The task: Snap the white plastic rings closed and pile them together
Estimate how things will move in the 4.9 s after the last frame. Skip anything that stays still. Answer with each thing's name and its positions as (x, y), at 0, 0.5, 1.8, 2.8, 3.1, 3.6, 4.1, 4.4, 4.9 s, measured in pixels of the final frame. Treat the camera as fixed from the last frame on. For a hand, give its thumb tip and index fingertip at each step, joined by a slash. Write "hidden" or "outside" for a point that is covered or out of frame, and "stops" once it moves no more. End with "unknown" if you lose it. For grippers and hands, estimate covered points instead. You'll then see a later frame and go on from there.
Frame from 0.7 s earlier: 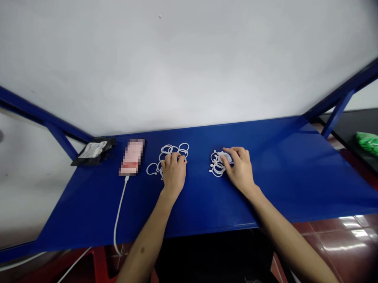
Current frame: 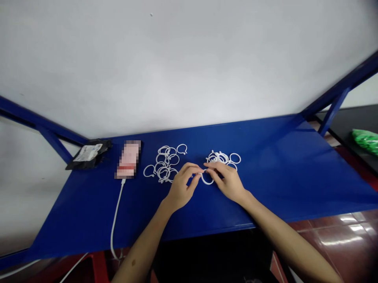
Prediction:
white plastic ring: (182, 149) (182, 149) (202, 173) hidden hidden hidden hidden hidden hidden
white plastic ring: hidden hidden hidden hidden (177, 162) (187, 172) (202, 185) stops
left hand: (199, 174)/(204, 172) (202, 177)/(200, 172) (201, 172)/(203, 170) (182, 165)/(178, 159) (179, 166)/(179, 165) (196, 175)/(197, 177) stops
right hand: (209, 171)/(204, 166) (209, 177)/(206, 178) (210, 172)/(205, 161) (216, 164)/(213, 162) (221, 157)/(218, 151) (202, 184)/(198, 179) (204, 178)/(201, 179) (204, 182)/(202, 184) (203, 179)/(202, 180)

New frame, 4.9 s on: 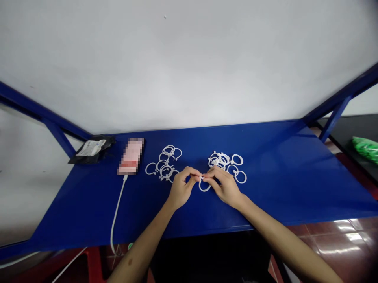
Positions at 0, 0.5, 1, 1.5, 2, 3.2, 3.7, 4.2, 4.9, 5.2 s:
white plastic ring: (204, 184) (205, 186) (230, 158) hidden hidden hidden hidden hidden hidden hidden
white plastic ring: hidden hidden hidden hidden (173, 175) (204, 193) (200, 180) (202, 193) (230, 159) hidden
left hand: (200, 175)/(201, 177) (202, 175)/(200, 176) (169, 177)/(171, 173) (162, 182)/(166, 174) (165, 180)/(168, 176) (192, 182)/(195, 180) (194, 181)/(195, 180) (196, 184)/(195, 181) (165, 183)/(165, 177) (166, 182)/(168, 179)
right hand: (205, 179)/(203, 180) (207, 182)/(202, 183) (228, 154)/(226, 152) (228, 154)/(225, 153) (224, 160)/(220, 158) (201, 187)/(201, 186) (204, 179)/(204, 178) (203, 190)/(200, 192) (228, 156)/(225, 150) (224, 158)/(222, 150)

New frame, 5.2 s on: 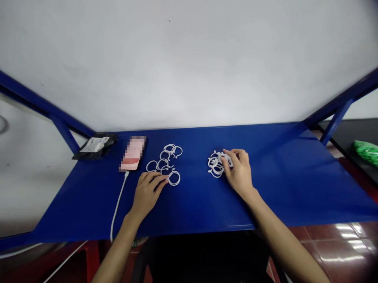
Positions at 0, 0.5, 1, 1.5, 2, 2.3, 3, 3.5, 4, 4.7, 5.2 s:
white plastic ring: (174, 178) (187, 173) (199, 175) (204, 176) (202, 186) (200, 179) (202, 182) (211, 169) hidden hidden hidden
white plastic ring: (174, 179) (185, 178) (191, 176) (185, 173) (184, 171) (184, 171) (184, 171) (184, 171) (192, 177) (196, 183) (203, 176)
left hand: (166, 180)/(168, 177) (178, 178)/(179, 176) (187, 175)/(189, 175) (180, 170)/(183, 167) (199, 186)/(197, 178) (195, 179)/(196, 178) (195, 175)/(198, 168) (186, 169)/(186, 163) (188, 171)/(187, 171) (198, 178)/(194, 179) (194, 170)/(190, 165)
right hand: (223, 158)/(222, 150) (196, 182)/(191, 174) (202, 173)/(198, 171) (208, 171)/(204, 170) (205, 181)/(199, 178) (204, 181)/(198, 178) (203, 180)/(201, 180) (215, 167)/(211, 164) (211, 170)/(208, 162) (200, 182)/(199, 181) (207, 176)/(204, 175)

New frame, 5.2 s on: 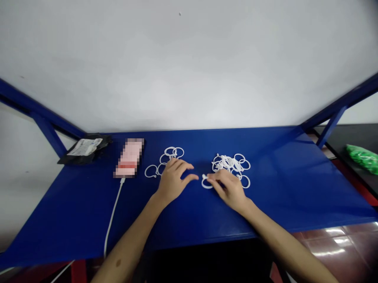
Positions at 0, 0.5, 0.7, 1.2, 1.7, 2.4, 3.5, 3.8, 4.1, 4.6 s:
white plastic ring: hidden hidden hidden (204, 180) (204, 188) (205, 189) hidden hidden hidden hidden
white plastic ring: hidden hidden (192, 164) (192, 169) (192, 169) (192, 169) (206, 177) (207, 182) (208, 189) (210, 181)
left hand: (197, 175)/(193, 170) (181, 163)/(180, 164) (184, 167)/(188, 167) (194, 178)/(200, 181) (200, 177)/(198, 176) (200, 179)/(198, 183) (201, 178)/(200, 180) (203, 183)/(204, 175) (202, 185)/(201, 180) (197, 174)/(193, 169)
right hand: (211, 181)/(209, 181) (230, 160)/(231, 154) (223, 167)/(223, 160) (207, 180)/(203, 172) (205, 183)/(204, 182) (205, 183)/(204, 183) (213, 178)/(210, 169) (211, 181)/(208, 176) (209, 184)/(207, 186) (213, 179)/(210, 179)

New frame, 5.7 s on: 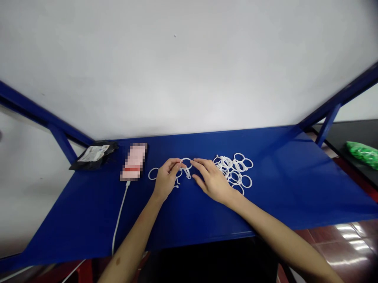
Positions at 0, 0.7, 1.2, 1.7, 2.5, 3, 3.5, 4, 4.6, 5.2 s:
white plastic ring: (186, 164) (200, 175) (200, 178) (204, 171) (199, 178) (198, 185) (227, 158) hidden hidden hidden
white plastic ring: (187, 172) (199, 179) (202, 186) (192, 181) (190, 173) (190, 173) (190, 173) (196, 180) (197, 185) (224, 157)
left hand: (181, 163)/(182, 162) (201, 185)/(201, 176) (201, 187)/(203, 176) (192, 174)/(196, 174) (193, 173)/(193, 174) (194, 174)/(192, 178) (191, 183)/(192, 180) (191, 175)/(191, 179) (195, 182)/(190, 175) (178, 170)/(179, 168)
right hand: (194, 175)/(189, 163) (203, 172)/(199, 168) (203, 174)/(199, 172) (207, 168)/(203, 165) (200, 175)/(198, 171) (199, 183)/(197, 185) (224, 153)/(221, 151) (199, 182)/(194, 176) (199, 182)/(197, 183) (223, 154)/(218, 149)

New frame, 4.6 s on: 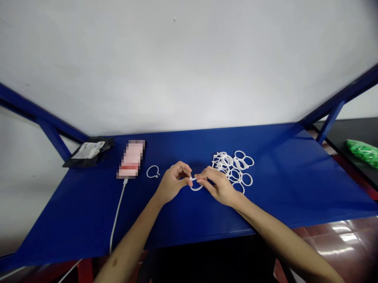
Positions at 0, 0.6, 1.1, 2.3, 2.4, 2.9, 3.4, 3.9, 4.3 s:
white plastic ring: (197, 184) (225, 155) hidden hidden hidden hidden hidden hidden hidden
white plastic ring: (173, 180) (173, 180) (176, 180) (200, 180) (199, 180) (199, 185) (216, 160) (206, 166) (206, 166)
white plastic ring: (176, 170) (176, 170) (176, 170) (176, 170) (176, 170) (176, 170) (176, 170) (184, 177) (200, 177)
left hand: (195, 181)/(189, 173) (177, 168)/(178, 165) (178, 178)/(184, 182) (197, 177)/(194, 173) (196, 176)/(193, 174) (196, 176)/(191, 176) (175, 170)/(184, 167) (189, 172)/(188, 171) (190, 170)/(193, 170)
right hand: (199, 181)/(196, 182) (224, 152)/(218, 147) (223, 151)/(222, 149) (201, 174)/(198, 173) (200, 175)/(197, 173) (199, 182)/(193, 183) (216, 156)/(213, 153) (196, 183)/(190, 173) (200, 172)/(199, 173)

